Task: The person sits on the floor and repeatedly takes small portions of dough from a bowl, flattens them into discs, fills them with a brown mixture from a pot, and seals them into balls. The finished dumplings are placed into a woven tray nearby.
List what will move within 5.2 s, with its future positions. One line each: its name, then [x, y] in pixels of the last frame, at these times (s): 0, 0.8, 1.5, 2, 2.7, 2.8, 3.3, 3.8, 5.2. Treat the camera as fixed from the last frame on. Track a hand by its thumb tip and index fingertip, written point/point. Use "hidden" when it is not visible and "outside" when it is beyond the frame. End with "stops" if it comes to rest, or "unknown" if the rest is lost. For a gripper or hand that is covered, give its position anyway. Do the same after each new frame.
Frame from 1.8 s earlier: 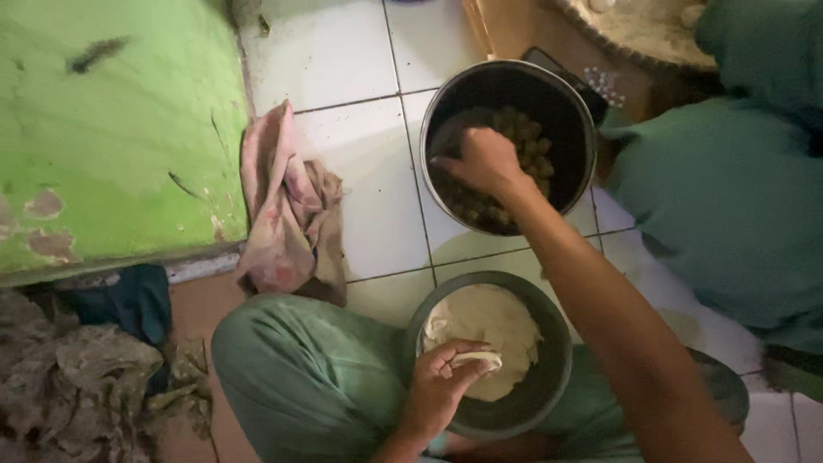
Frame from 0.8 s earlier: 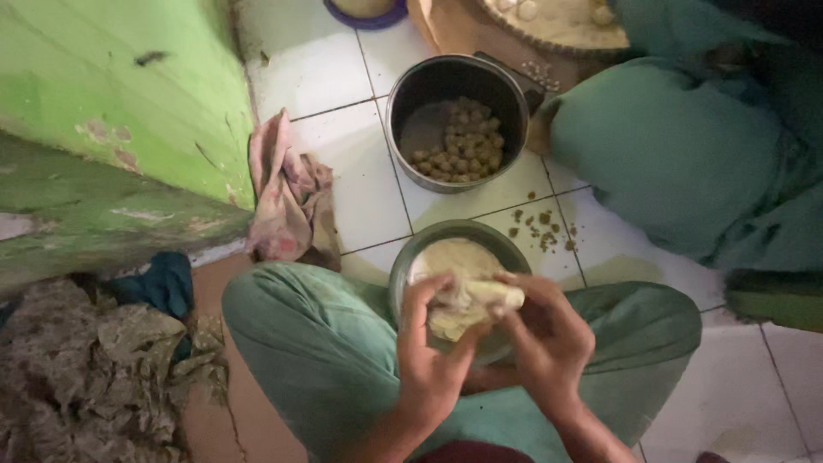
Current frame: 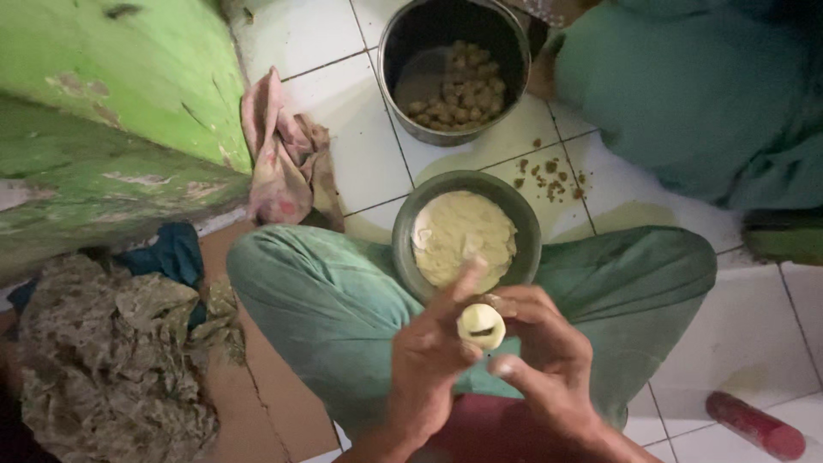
pale dough piece: [481, 327] [511, 160] hidden hidden hidden hidden hidden hidden hidden
pale dough piece: hidden hidden [474, 258] [472, 263] [455, 279] [453, 281] [452, 235] [460, 255] [439, 226]
left hand: [470, 345]/[469, 284] [392, 269]/[396, 245] [467, 260]/[468, 242] [449, 264]/[462, 253] [485, 272]/[437, 208] [401, 212]/[392, 189] [448, 236]/[459, 226] [468, 254]/[471, 248] [427, 242]/[436, 224]
right hand: [502, 351]/[500, 319] [559, 198]/[505, 210] [478, 269]/[482, 248] [486, 274]/[482, 241] [470, 297]/[476, 245] [470, 306]/[465, 267] [496, 87]/[494, 63] [479, 67]/[482, 50] [544, 234]/[528, 224]

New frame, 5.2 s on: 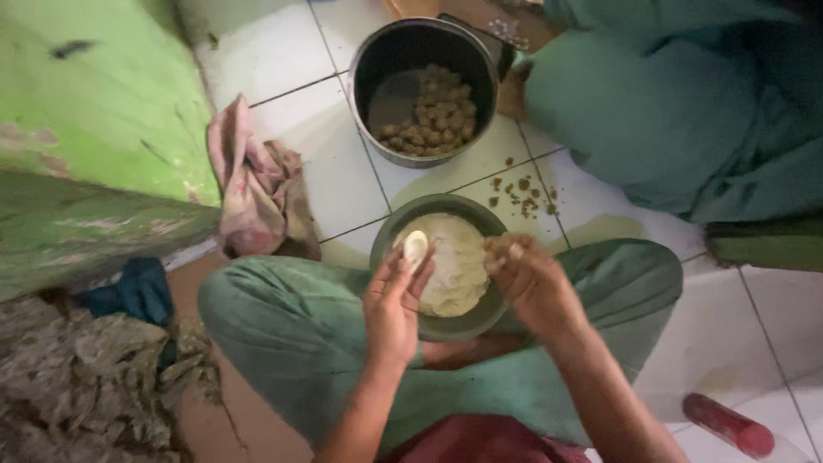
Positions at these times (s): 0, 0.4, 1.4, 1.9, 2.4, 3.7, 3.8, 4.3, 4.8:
pale dough piece: [414, 247] [424, 255] [429, 263] [444, 259] [453, 248] [486, 337] [493, 336] [478, 322] hidden
brown filling ball: hidden hidden [533, 201] [539, 212] [539, 221] hidden hidden hidden hidden
left hand: [402, 264]/[411, 245] [412, 266]/[424, 245] [433, 266]/[432, 255] [450, 260]/[448, 251] [455, 259]/[455, 240] [457, 337]/[450, 302] [492, 359]/[462, 281] [465, 330]/[465, 310] [370, 263]/[373, 239]
right hand: [518, 251]/[503, 240] [543, 217]/[544, 208] [532, 207]/[534, 197] [553, 209]/[547, 201] [557, 218]/[549, 205] [509, 341]/[504, 326] [501, 371]/[495, 327] [481, 350]/[501, 308] [514, 207]/[494, 199]

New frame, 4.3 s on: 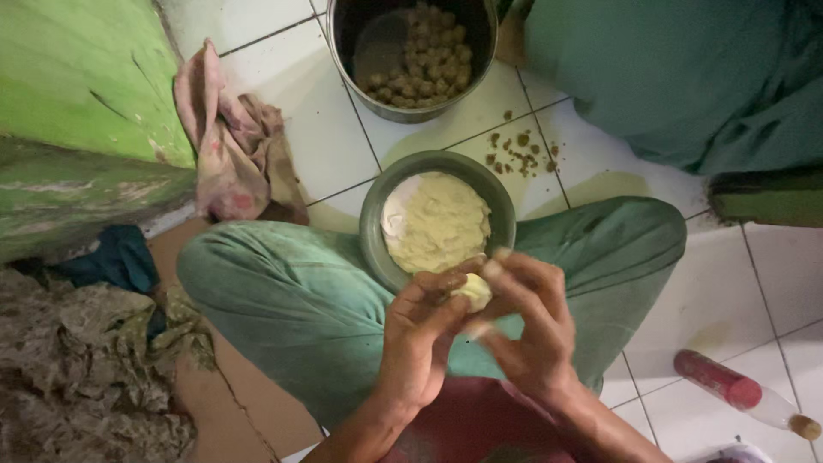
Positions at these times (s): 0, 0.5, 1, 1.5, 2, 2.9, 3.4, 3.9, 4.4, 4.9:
pale dough piece: hidden hidden hidden hidden hidden [455, 267] [434, 263] [407, 257] [437, 255] [419, 256]
left hand: [458, 301]/[458, 280] [357, 232]/[360, 206] [378, 205]/[375, 182] [378, 209]/[373, 185] [379, 202]/[373, 178] [440, 230]/[455, 208] [431, 271]/[430, 219] [337, 217]/[352, 183] [421, 252]/[430, 246] [423, 260]/[429, 227]
right hand: [474, 321]/[496, 277] [511, 170]/[489, 161] [431, 229]/[429, 203] [430, 242]/[426, 214] [440, 270]/[422, 228] [471, 207]/[455, 200] [437, 257]/[445, 217] [420, 275]/[415, 244] [439, 262]/[443, 243] [418, 270]/[404, 218]

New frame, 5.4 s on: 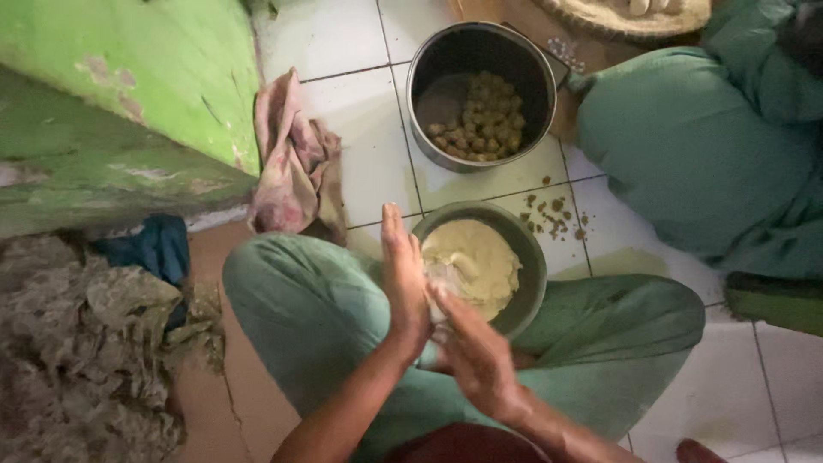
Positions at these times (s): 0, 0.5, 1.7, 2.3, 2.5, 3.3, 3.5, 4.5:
pale dough piece: [438, 296] [443, 257] [418, 189] [499, 297] [505, 348] [500, 357] [499, 339] hidden
brown filling ball: hidden hidden [469, 145] [494, 285] [506, 346] hidden hidden hidden
left hand: [392, 235]/[385, 205] [438, 254]/[448, 243] [411, 219]/[411, 184] [510, 335]/[485, 271] [507, 382]/[511, 309] [487, 357]/[490, 321] [482, 349]/[484, 339] [460, 280]/[453, 256]
right hand: [450, 339]/[456, 291] [510, 141]/[509, 124] [480, 157]/[479, 136] [514, 311]/[532, 277] [512, 362]/[536, 343] [512, 376]/[528, 345] [495, 371]/[515, 341] [466, 281]/[475, 268]

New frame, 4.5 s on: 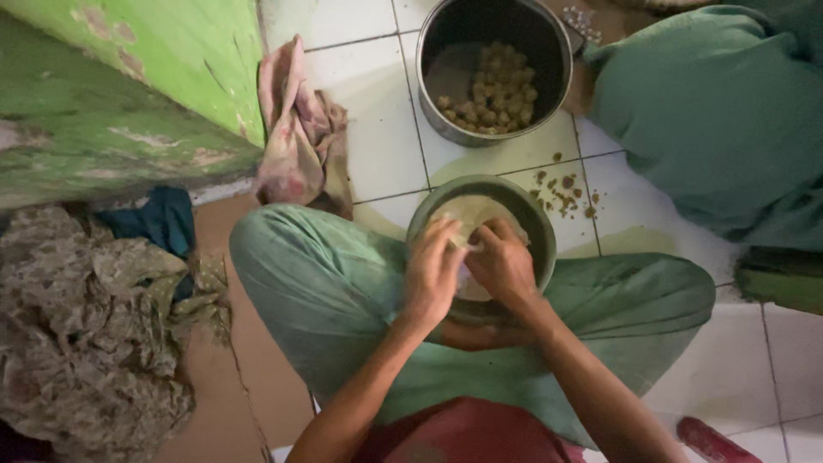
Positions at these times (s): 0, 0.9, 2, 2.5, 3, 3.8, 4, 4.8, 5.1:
pale dough piece: [467, 246] [481, 259] [464, 273] [456, 219] [454, 227] [507, 274] [500, 323] [503, 312] [483, 293]
brown filling ball: hidden hidden hidden hidden [484, 47] [514, 266] [500, 321] hidden hidden
left hand: [460, 248]/[454, 224] [452, 232]/[459, 237] [422, 206]/[430, 183] [455, 220]/[466, 212] [461, 226]/[462, 217] [513, 316]/[490, 244] [492, 345]/[500, 285] [492, 315]/[496, 285] [463, 298]/[468, 263]
right hand: [467, 251]/[476, 238] [493, 261]/[495, 244] [451, 307]/[474, 264] [521, 59]/[527, 39] [485, 58]/[490, 37] [510, 296]/[540, 260] [501, 338]/[543, 306] [503, 335]/[527, 312] [488, 315]/[501, 280]

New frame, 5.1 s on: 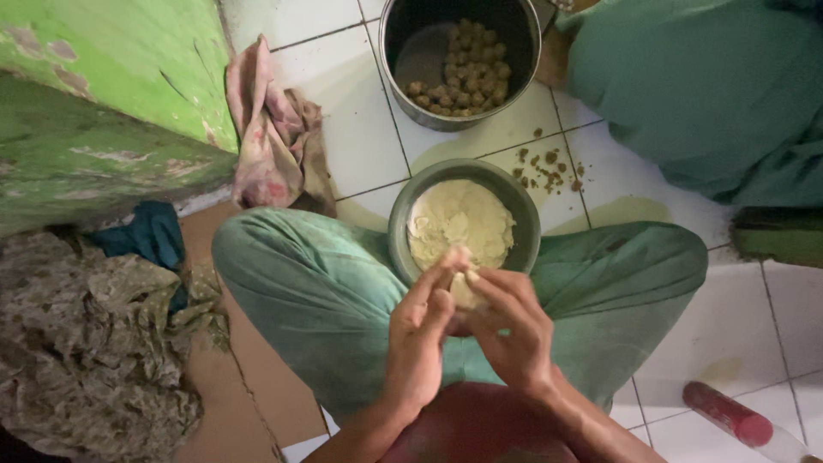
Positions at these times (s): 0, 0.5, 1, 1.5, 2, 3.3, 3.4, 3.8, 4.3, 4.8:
pale dough piece: hidden hidden [475, 258] [440, 253] [443, 287] [452, 232] [456, 238] [458, 243] [456, 243] [505, 199]
brown filling ball: hidden hidden hidden hidden hidden hidden hidden hidden [512, 113] [509, 221]
left hand: [442, 295]/[448, 259] [419, 248]/[423, 229] [465, 258]/[464, 234] [428, 237]/[442, 234] [458, 265]/[450, 222] [465, 236]/[461, 223] [467, 239]/[466, 231] [468, 245]/[467, 235] [465, 247]/[464, 238] [501, 226]/[502, 199]
right hand: [471, 309]/[480, 274] [472, 232]/[451, 205] [473, 267]/[476, 242] [495, 271]/[490, 233] [453, 319]/[459, 252] [473, 50]/[460, 44] [470, 52]/[461, 46] [450, 42]/[452, 32] [528, 115]/[518, 100] [526, 226]/[512, 215]

